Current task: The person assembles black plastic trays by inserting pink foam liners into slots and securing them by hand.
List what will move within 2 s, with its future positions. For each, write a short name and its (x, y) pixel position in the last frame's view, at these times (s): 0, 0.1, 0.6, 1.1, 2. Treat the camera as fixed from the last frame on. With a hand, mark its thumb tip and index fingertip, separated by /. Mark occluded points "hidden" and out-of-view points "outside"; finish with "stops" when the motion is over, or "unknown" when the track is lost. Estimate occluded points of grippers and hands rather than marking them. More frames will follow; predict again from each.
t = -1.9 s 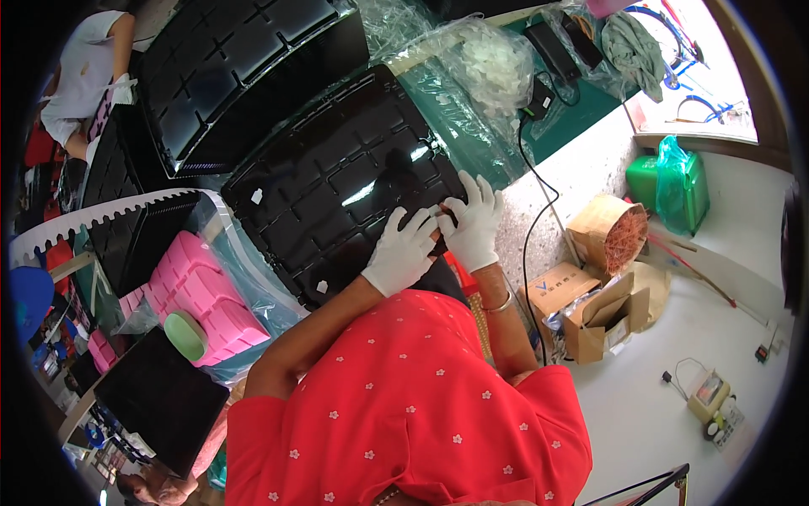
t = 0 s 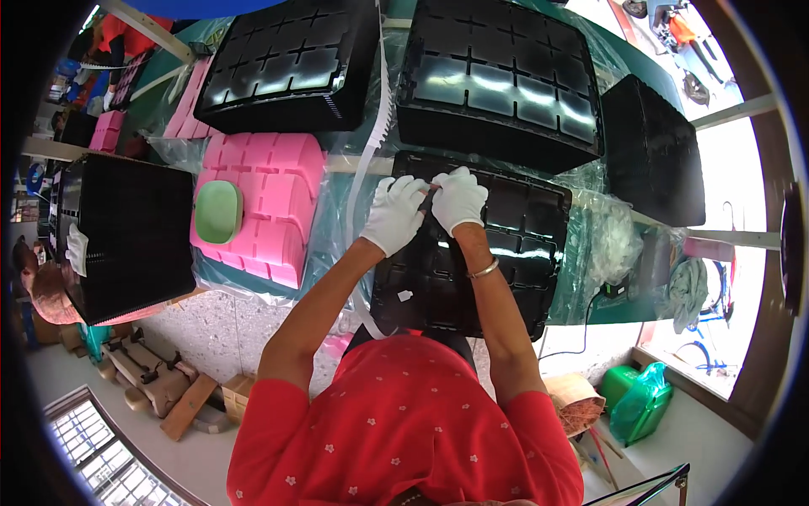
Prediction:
left hand: (422, 214)/(424, 195) (424, 200)/(428, 184) (418, 196)/(421, 190) (412, 209)/(419, 197) (415, 194)/(418, 190)

